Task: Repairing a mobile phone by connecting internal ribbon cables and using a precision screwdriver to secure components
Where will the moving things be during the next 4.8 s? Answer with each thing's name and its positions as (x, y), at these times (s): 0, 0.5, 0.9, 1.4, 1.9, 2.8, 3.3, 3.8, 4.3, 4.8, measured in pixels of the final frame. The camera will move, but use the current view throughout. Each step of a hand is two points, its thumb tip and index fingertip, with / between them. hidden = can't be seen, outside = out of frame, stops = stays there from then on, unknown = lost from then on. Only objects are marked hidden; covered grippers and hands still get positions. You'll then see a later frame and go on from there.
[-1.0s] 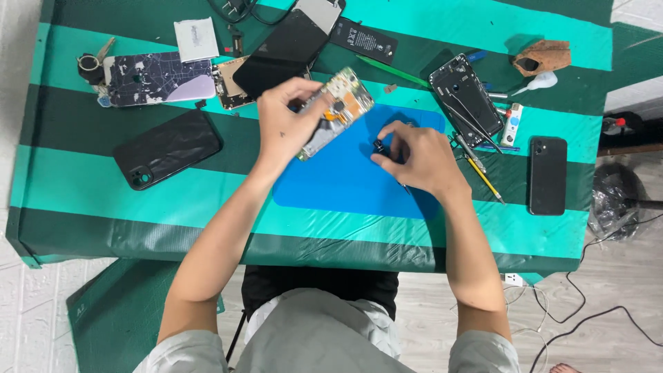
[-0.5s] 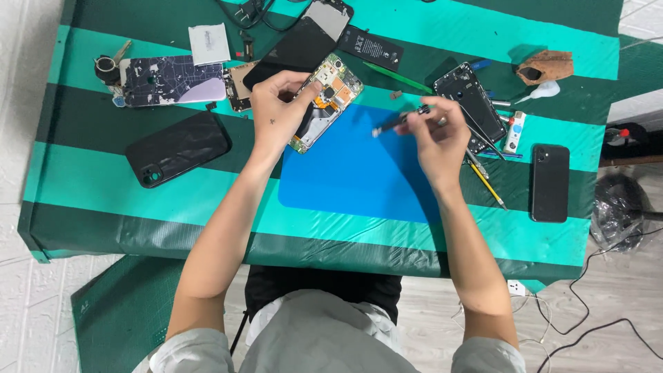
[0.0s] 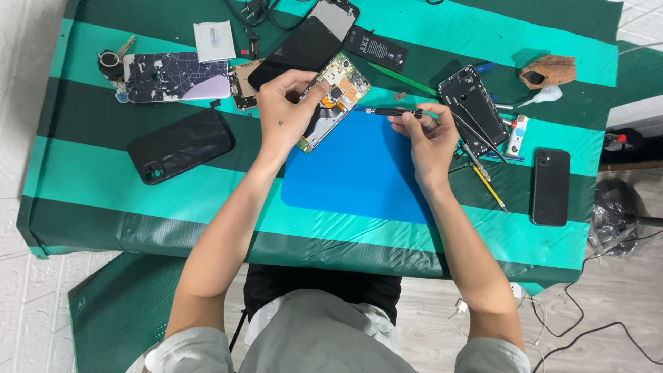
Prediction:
opened phone with exposed circuit board: (333, 102) (334, 105) (335, 106) (354, 147) (363, 159) stops
black precision screwdriver: (393, 111) (392, 112) (396, 113) (419, 117) (419, 121) stops
left hand: (325, 86)/(320, 77) (324, 89)/(322, 79) (324, 90)/(322, 81) (363, 133)/(365, 118) (375, 148)/(380, 136) (375, 148)/(378, 140) (376, 147)/(378, 141) (376, 145)/(378, 137) (377, 148)/(375, 139) (376, 149)/(370, 143)
right hand: (405, 114)/(416, 105) (404, 113)/(416, 106) (410, 112)/(422, 104) (440, 112)/(449, 99) (434, 118)/(445, 97) stops

